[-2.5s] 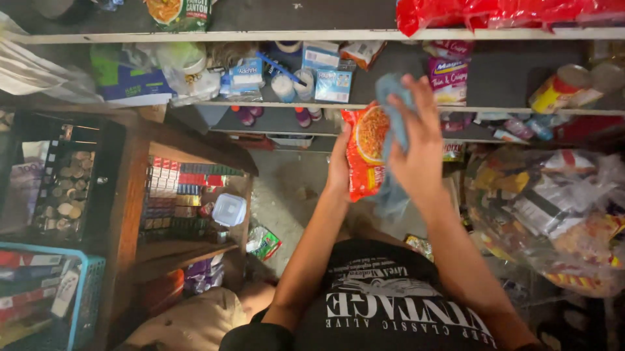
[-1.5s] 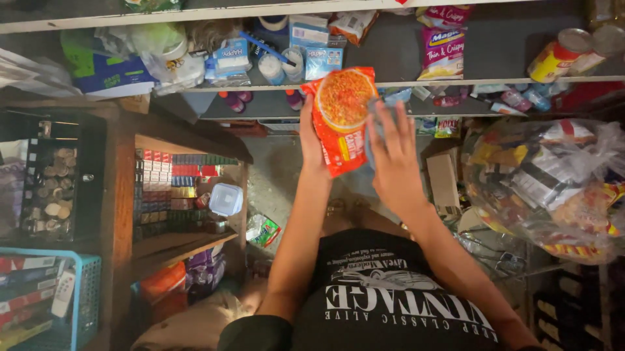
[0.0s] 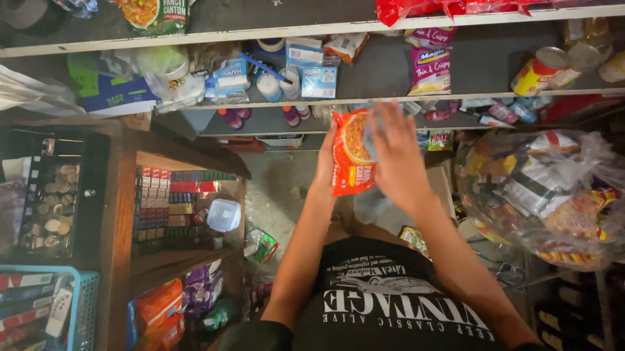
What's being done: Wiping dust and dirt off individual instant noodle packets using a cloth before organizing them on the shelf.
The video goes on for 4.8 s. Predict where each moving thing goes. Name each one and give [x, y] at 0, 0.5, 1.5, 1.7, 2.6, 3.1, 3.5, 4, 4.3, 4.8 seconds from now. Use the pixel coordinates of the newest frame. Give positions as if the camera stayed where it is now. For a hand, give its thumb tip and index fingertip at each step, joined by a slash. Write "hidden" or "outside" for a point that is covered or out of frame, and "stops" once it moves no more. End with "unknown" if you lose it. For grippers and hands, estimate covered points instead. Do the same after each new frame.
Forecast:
orange pancit canton noodle packet: [353, 151] [350, 123] [361, 107] [349, 149] [334, 120] [351, 141] [364, 136] [353, 141] [333, 138] [343, 156]
blue cloth: [370, 141] [366, 159] [351, 135] [364, 154] [352, 140] [366, 163] [368, 185] [383, 185] [407, 140] [363, 145]
left hand: [333, 123]/[361, 120] [318, 117]/[343, 107] [329, 130]/[346, 117] [327, 125]/[355, 121] [315, 122]/[347, 108] [336, 129]/[353, 114] [341, 117]/[344, 103] [323, 126]/[342, 116] [293, 121]/[325, 108] [333, 126]/[351, 120]
right hand: [384, 158]/[371, 110] [350, 184]/[329, 154] [334, 160]/[330, 124] [366, 120]/[370, 87] [343, 154]/[352, 119] [369, 130]/[376, 102] [360, 151]/[366, 122] [379, 143]/[373, 134] [439, 111]/[420, 100] [356, 120]/[352, 90]

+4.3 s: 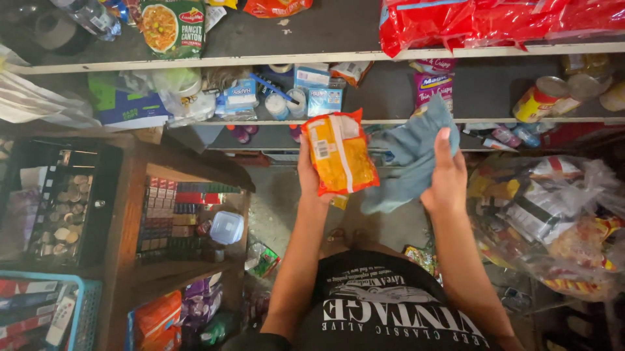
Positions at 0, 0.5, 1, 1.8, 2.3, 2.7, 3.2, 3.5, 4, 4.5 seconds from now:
orange pancit canton noodle packet: [340, 153] [349, 171] [355, 134] [361, 130] [365, 136] [347, 164] [344, 160] [343, 141] [349, 157] [363, 157]
blue cloth: [410, 158] [368, 161] [356, 164] [367, 149] [375, 168] [364, 178] [366, 169] [357, 157] [370, 168] [387, 188]
left hand: [302, 136]/[333, 125] [340, 142]/[358, 137] [330, 140]/[354, 131] [339, 145]/[357, 133] [322, 155]/[335, 138] [338, 139]/[357, 133] [329, 137]/[349, 128] [330, 136]/[348, 120] [336, 143]/[356, 134] [351, 145]/[336, 114]
right hand: [441, 131]/[424, 120] [362, 137]/[359, 109] [338, 189]/[331, 158] [349, 170]/[345, 136] [332, 193]/[318, 162] [364, 148]/[377, 113] [365, 147]/[364, 120] [349, 165]/[358, 132] [372, 138]/[399, 107] [368, 161]/[384, 122]

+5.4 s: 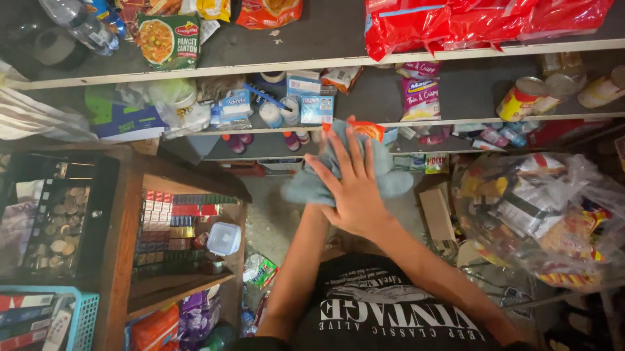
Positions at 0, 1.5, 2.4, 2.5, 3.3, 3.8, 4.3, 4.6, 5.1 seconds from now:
orange pancit canton noodle packet: [363, 132] [331, 152] [328, 144] [329, 143] [344, 133] [338, 144] [385, 61] outside hidden
blue cloth: [347, 171] [375, 179] [399, 192] [407, 187] [367, 159] [379, 198] [410, 148] [449, 117] [408, 108]
left hand: [315, 144]/[343, 123] [295, 124]/[327, 106] [301, 129]/[326, 104] [305, 128]/[323, 111] [315, 121]/[344, 105] [312, 127]/[324, 109] [337, 71]/[294, 5] outside [389, 14]/outside
right hand: [316, 191]/[322, 144] [390, 176]/[375, 160] [409, 147]/[409, 141] [439, 127]/[436, 123] [330, 175]/[323, 147] [397, 154]/[384, 143] [418, 91]/[422, 67] [465, 15]/outside outside

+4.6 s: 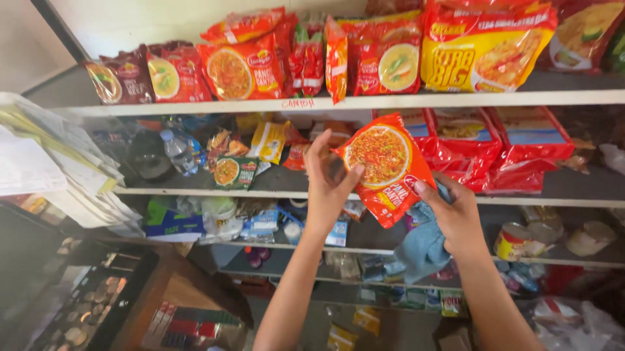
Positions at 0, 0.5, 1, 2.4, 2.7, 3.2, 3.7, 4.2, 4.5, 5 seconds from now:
orange pancit canton noodle packet: [386, 169] [387, 125] [319, 14] [274, 56] stops
blue cloth: [423, 242] [393, 232] [351, 156] [343, 179] [338, 232] [347, 235] [351, 238] [348, 251] [366, 263] [356, 255]
orange pancit canton noodle packet: [297, 157] [297, 157] [297, 157] [297, 157] [297, 157] [297, 157] [297, 157] [305, 163] [312, 169] [317, 172]
left hand: [363, 169]/[328, 133] [377, 182]/[367, 147] [308, 76]/[305, 45] [305, 117]/[307, 87] [310, 174]/[310, 149] [322, 186]/[321, 169] [323, 189]/[322, 175] [332, 205]/[329, 185] [334, 202]/[335, 195] [335, 198]/[336, 192]
right hand: [419, 186]/[417, 175] [414, 155]/[413, 140] [349, 49]/[350, 43] [320, 116]/[312, 79] [317, 171]/[312, 145] [327, 195]/[324, 171] [330, 195]/[328, 170] [336, 208]/[335, 185] [342, 218]/[337, 196] [342, 217]/[339, 193]

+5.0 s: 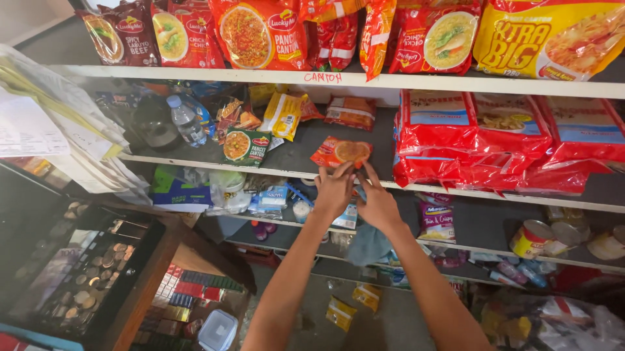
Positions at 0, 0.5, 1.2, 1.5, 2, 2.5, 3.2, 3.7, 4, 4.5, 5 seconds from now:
blue cloth: [369, 242] [369, 258] [388, 299] [378, 301] [357, 265] [353, 278] [371, 294] [378, 283] [373, 279] [379, 322] [394, 335]
orange pancit canton noodle packet: [342, 153] [350, 174] [346, 252] [354, 295] [350, 296] [349, 297] [356, 287] [362, 286] [362, 273] [387, 277] [379, 275]
left hand: [353, 179]/[354, 172] [341, 204]/[346, 195] [320, 234]/[354, 228] [349, 272]/[366, 260] [345, 270]/[364, 261] [342, 274]/[362, 263] [343, 275]/[360, 265] [345, 275]/[361, 265] [346, 270]/[362, 258] [368, 269]/[371, 254] [355, 279]/[369, 269]
right hand: [358, 200]/[357, 174] [357, 223]/[356, 199] [377, 265]/[389, 248] [360, 268]/[364, 239] [362, 287]/[360, 261] [354, 291]/[349, 266] [373, 279]/[374, 258] [373, 285]/[376, 264] [351, 304]/[372, 271] [370, 296]/[381, 275] [398, 284]/[398, 283]

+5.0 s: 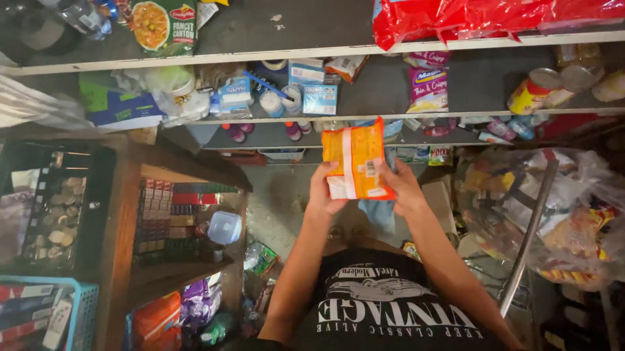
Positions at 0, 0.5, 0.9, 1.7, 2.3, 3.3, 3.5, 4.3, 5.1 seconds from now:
blue cloth: [379, 208] [359, 168] [357, 159] [370, 165] [355, 163] [371, 194] [377, 198] [385, 165] [373, 163]
orange pancit canton noodle packet: [355, 162] [361, 138] [337, 175] [345, 138] [348, 135] [362, 156] [366, 158] [347, 158] [356, 132]
left hand: [332, 163]/[348, 149] [314, 156]/[337, 141] [323, 158]/[346, 149] [329, 143]/[361, 141] [328, 143]/[352, 133] [350, 151]/[341, 123] [343, 155]/[338, 129] [324, 152]/[334, 126] [338, 153]/[361, 144]
right hand: [382, 159]/[382, 156] [342, 180]/[339, 149] [352, 158]/[355, 131] [333, 196]/[322, 170] [345, 181]/[344, 154] [365, 161]/[372, 137] [382, 156]/[381, 144] [396, 177]/[410, 140] [348, 179]/[347, 145]

